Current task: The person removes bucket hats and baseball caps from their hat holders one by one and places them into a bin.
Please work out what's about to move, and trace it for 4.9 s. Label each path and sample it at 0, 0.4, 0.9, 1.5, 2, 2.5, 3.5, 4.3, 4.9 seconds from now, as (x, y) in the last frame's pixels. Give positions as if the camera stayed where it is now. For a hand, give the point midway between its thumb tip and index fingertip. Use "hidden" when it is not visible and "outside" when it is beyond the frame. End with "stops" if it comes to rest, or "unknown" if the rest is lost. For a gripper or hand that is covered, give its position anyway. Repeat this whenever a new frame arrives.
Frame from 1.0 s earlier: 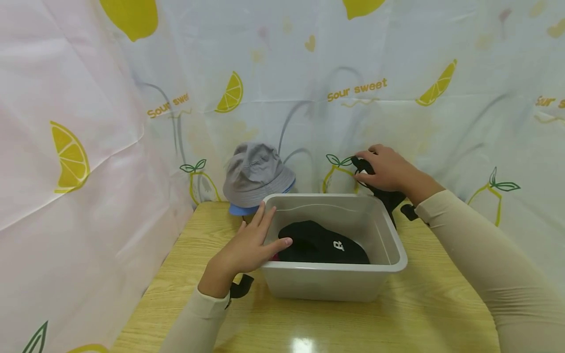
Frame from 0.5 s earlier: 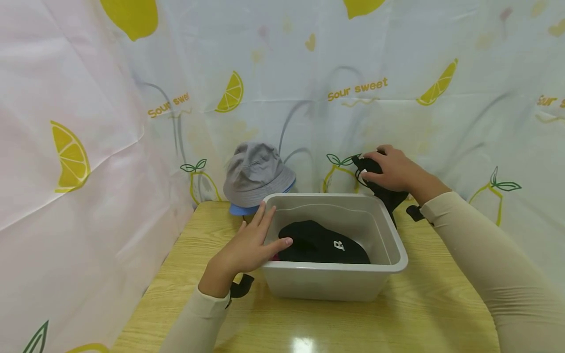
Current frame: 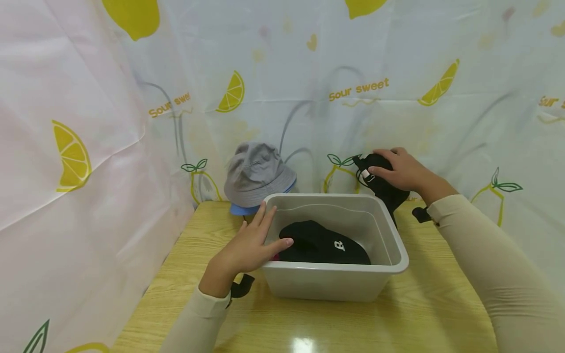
black baseball cap with metal buckle: (383, 180) (383, 180) (383, 180) (383, 180) (386, 179) (386, 178) (396, 169) (410, 154) (410, 147)
right hand: (368, 161) (373, 157) (382, 157) (392, 160) (394, 162) (393, 164) (406, 151) (427, 133) (430, 121)

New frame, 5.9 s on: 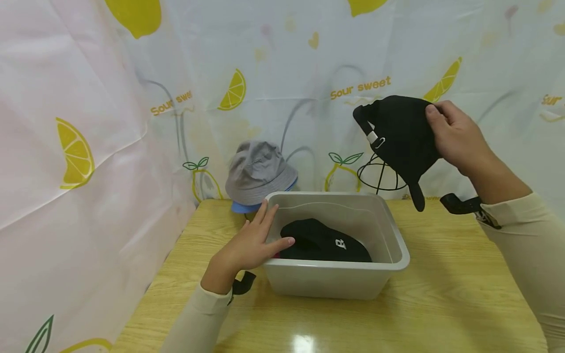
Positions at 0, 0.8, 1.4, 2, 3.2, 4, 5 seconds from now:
black baseball cap with metal buckle: (403, 135) (397, 133) (380, 147) (364, 158) (351, 183) (341, 200) (330, 215)
right hand: (423, 107) (419, 100) (395, 113) (378, 125) (359, 153) (348, 172) (330, 190)

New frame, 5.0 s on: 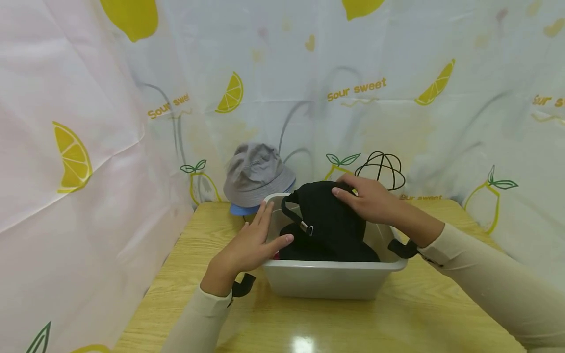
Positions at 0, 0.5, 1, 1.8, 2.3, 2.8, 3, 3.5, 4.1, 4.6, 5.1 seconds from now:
black baseball cap with metal buckle: (328, 216) (321, 226) (316, 234) (315, 240) (313, 245) (310, 248) (309, 248) (309, 249) (320, 245) stops
right hand: (329, 191) (319, 204) (312, 214) (306, 238) (300, 247) (299, 253) (298, 255) (297, 256) (303, 247) (318, 228) (339, 221)

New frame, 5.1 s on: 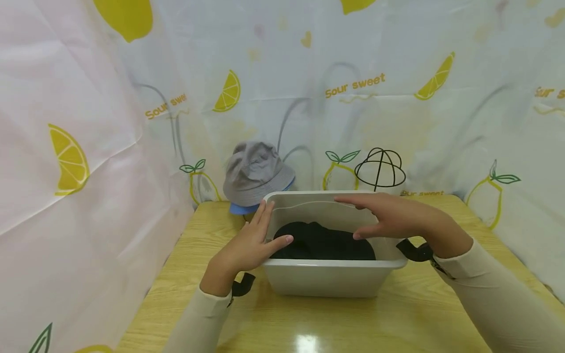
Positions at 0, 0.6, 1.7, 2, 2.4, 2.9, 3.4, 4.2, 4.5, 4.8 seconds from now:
right hand: (338, 219) (373, 217) (360, 222) unknown

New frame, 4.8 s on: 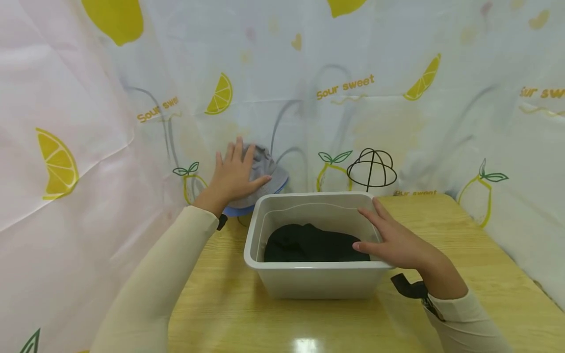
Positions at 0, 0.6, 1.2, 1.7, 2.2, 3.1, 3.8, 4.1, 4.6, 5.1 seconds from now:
gray bucket hat: (251, 176) (251, 176) (251, 176) (254, 175) (254, 174) (258, 159) (264, 150) (270, 151) (283, 153) (297, 158)

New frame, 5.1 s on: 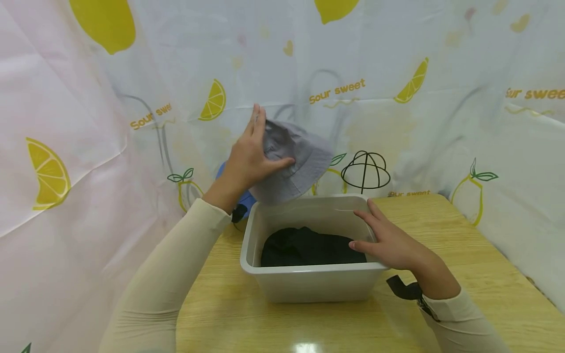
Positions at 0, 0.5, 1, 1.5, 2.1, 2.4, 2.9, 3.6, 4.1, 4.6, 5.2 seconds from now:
gray bucket hat: (290, 162) (302, 168) (312, 176) (316, 188) (313, 209) (308, 218) (307, 224) (311, 232) (315, 235) (318, 239) (321, 243)
left hand: (273, 133) (284, 138) (293, 144) (297, 153) (301, 172) (302, 184) (302, 195) (310, 209) (318, 217) (322, 223) (323, 235)

